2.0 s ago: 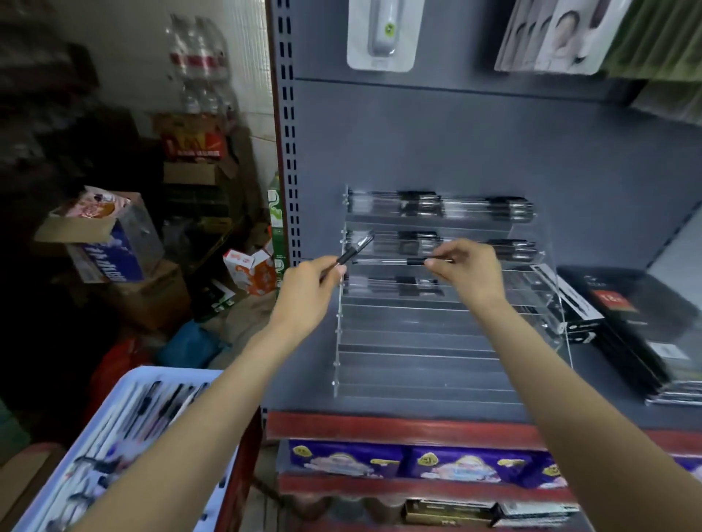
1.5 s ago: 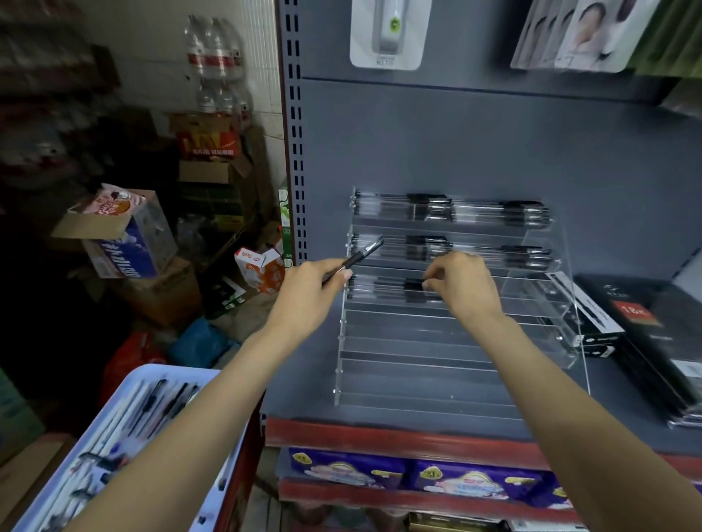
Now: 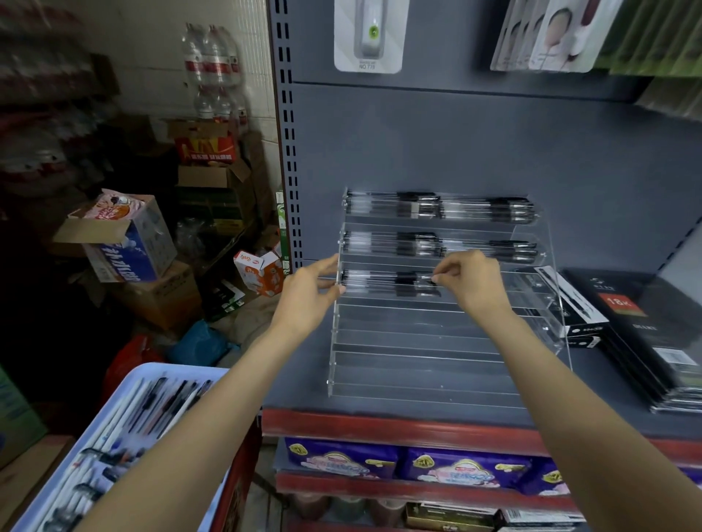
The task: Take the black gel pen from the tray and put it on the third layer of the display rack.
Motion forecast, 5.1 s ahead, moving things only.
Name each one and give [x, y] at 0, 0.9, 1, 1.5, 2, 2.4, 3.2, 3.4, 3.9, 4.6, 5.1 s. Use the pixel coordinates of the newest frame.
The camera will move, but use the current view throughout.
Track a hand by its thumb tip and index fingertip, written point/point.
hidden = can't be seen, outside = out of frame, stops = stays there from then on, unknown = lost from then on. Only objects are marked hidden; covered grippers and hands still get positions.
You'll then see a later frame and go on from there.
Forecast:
black gel pen: hidden hidden hidden hidden [127, 484] [120, 478] [215, 336] [296, 300] [394, 270] hidden hidden
black gel pen: hidden hidden hidden hidden hidden [80, 498] [206, 360] [277, 330] [324, 247] [355, 270] [396, 281]
left hand: [343, 285]/[337, 249] [318, 285]/[323, 277] [295, 297]/[300, 295] [76, 433]/[91, 429] [69, 502]/[99, 454] [67, 489]/[96, 458] [220, 338]/[201, 356] [296, 312]/[278, 328] [312, 257]/[324, 258] [341, 271]/[345, 267] [347, 288]/[337, 248]
right hand: [434, 276]/[434, 278] [375, 276]/[369, 275] [340, 288]/[331, 286] [133, 439]/[144, 415] [144, 497]/[158, 478] [131, 494]/[152, 486] [219, 323]/[224, 307] [302, 300]/[300, 296] [434, 259]/[432, 257] [419, 247]/[412, 249] [447, 273]/[442, 271]

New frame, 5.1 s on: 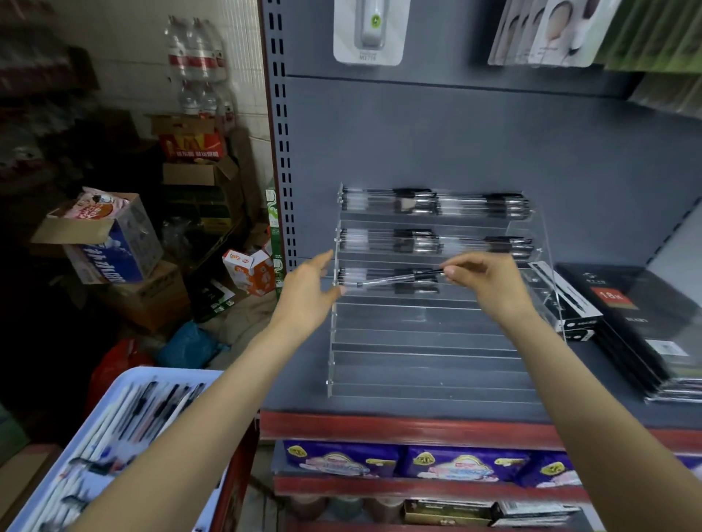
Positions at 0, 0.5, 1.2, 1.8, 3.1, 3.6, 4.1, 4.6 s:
black gel pen: [395, 279] [384, 275] [381, 275] hidden hidden hidden hidden hidden
black gel pen: hidden hidden hidden hidden [112, 454] [204, 391] [438, 286] [505, 280]
black gel pen: hidden hidden hidden hidden [45, 479] [115, 349] [383, 281] [471, 255]
left hand: [345, 286]/[334, 246] [343, 289]/[334, 248] [341, 286]/[335, 252] [160, 363]/[171, 356] [39, 483]/[65, 457] [132, 348]/[127, 371] [401, 286]/[400, 286] [473, 261]/[468, 263]
right hand: [446, 270]/[441, 267] [425, 273]/[418, 273] [420, 279]/[414, 269] [197, 373]/[193, 365] [106, 480]/[104, 499] [174, 371]/[171, 394] [475, 282]/[475, 279] [546, 280]/[552, 256]

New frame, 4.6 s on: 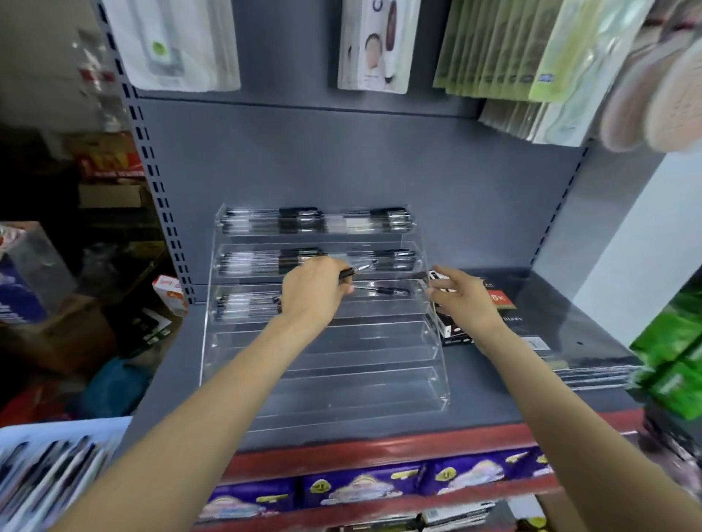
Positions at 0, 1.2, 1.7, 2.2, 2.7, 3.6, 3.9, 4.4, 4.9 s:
black gel pen: [348, 272] [381, 289] [383, 294] [382, 294] [379, 295] hidden hidden hidden hidden
left hand: [351, 278]/[348, 279] [373, 287]/[377, 282] [359, 293]/[360, 286] [345, 292]/[348, 286] [346, 281]/[346, 274] outside outside outside [5, 446]/[3, 475]
right hand: [423, 290]/[431, 266] [426, 294]/[424, 270] [425, 295]/[426, 271] [427, 296]/[425, 274] [418, 289]/[422, 267] outside outside outside [13, 491]/[16, 484]

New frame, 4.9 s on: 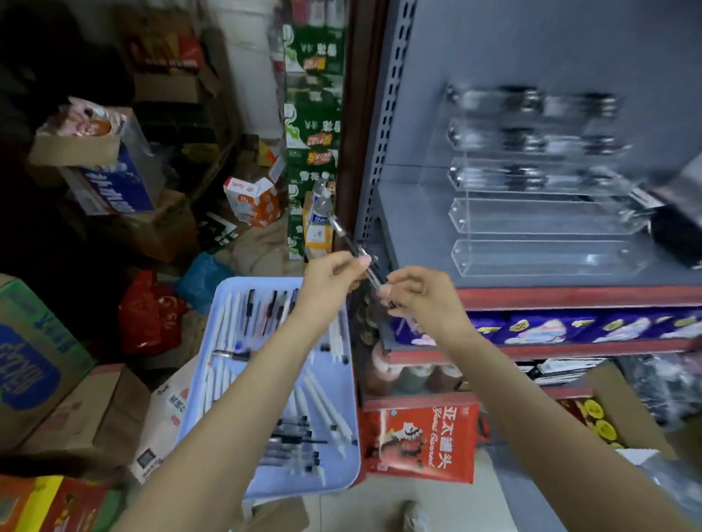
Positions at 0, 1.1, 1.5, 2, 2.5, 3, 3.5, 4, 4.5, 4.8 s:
black gel pen: [374, 280] [605, 176] [605, 176] [605, 176] hidden hidden hidden hidden hidden hidden
black gel pen: [349, 243] [587, 162] [585, 158] [601, 160] [607, 175] [608, 174] hidden hidden hidden hidden
left hand: [367, 258]/[366, 279] [586, 165]/[576, 167] [583, 171]/[572, 170] [591, 163]/[584, 153] [600, 170]/[592, 172] [589, 177]/[583, 176] [467, 231]/[479, 220] [223, 410]/[236, 399] [221, 437]/[224, 398] [220, 416]/[225, 392]
right hand: [379, 289]/[385, 283] [635, 179]/[638, 156] [639, 178]/[634, 154] [640, 177]/[638, 151] [641, 177]/[637, 153] [643, 177]/[642, 157] [514, 228]/[501, 215] [292, 408]/[286, 391] [295, 416]/[300, 404] [298, 408]/[302, 406]

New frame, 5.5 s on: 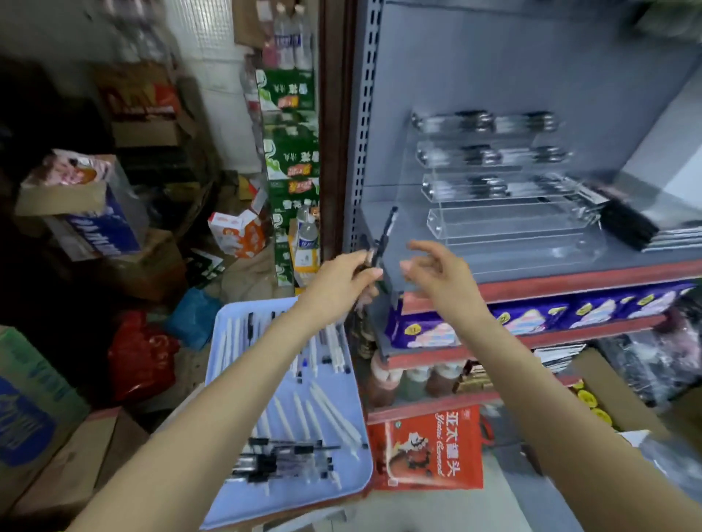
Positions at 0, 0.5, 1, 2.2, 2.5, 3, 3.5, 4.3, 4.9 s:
black gel pen: [384, 238] [557, 156] [555, 176] hidden hidden hidden hidden hidden hidden
black gel pen: [370, 261] [532, 156] [539, 163] [548, 164] [559, 157] [548, 177] [547, 177] hidden hidden
left hand: [380, 268]/[376, 280] [540, 166]/[529, 169] [546, 166]/[533, 167] [560, 165]/[542, 163] [565, 164]/[552, 162] [529, 173]/[529, 172] [532, 173]/[529, 172] [504, 180]/[505, 178] [250, 383]/[256, 382]
right hand: [402, 259]/[404, 242] [576, 163]/[576, 157] [573, 173]/[574, 159] [577, 171]/[574, 158] [579, 152]/[578, 151] [579, 176]/[577, 161] [578, 178]/[573, 162] [529, 184]/[519, 173] [303, 377]/[297, 362]

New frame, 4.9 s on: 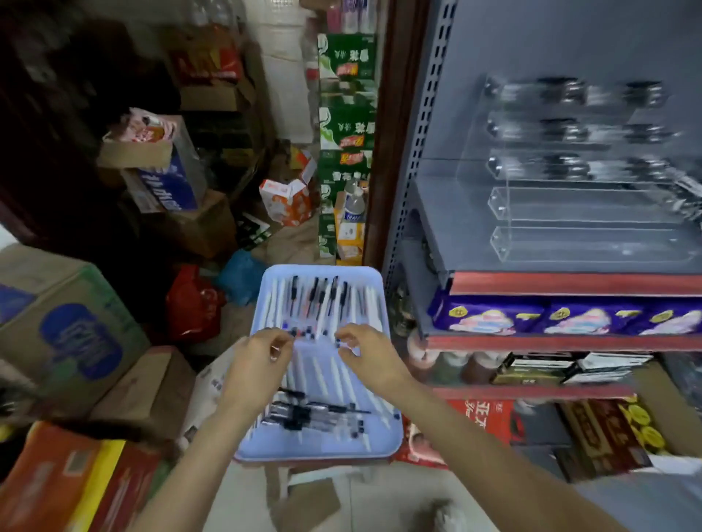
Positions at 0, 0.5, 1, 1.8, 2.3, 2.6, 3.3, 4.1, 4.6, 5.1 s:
black gel pen: hidden [302, 393] [311, 326] [583, 164] [689, 130] [663, 157] hidden hidden hidden hidden
black gel pen: hidden [276, 409] [280, 360] [571, 131] [675, 111] [646, 141] [639, 139] [661, 162] [656, 162] hidden
left hand: [288, 342]/[294, 343] [272, 418]/[274, 378] [298, 357]/[297, 332] [594, 143]/[593, 152] [675, 132]/[668, 132] [651, 151]/[645, 151] [628, 143]/[632, 128] [670, 159]/[657, 153] [648, 158]/[641, 153] [589, 173]/[589, 168]
right hand: [339, 345]/[334, 330] [316, 405]/[315, 387] [322, 343]/[337, 356] [572, 185]/[567, 206] outside [687, 172]/[683, 147] [681, 174]/[676, 147] [687, 170]/[679, 144] [688, 171]/[682, 143] [647, 177]/[636, 158]

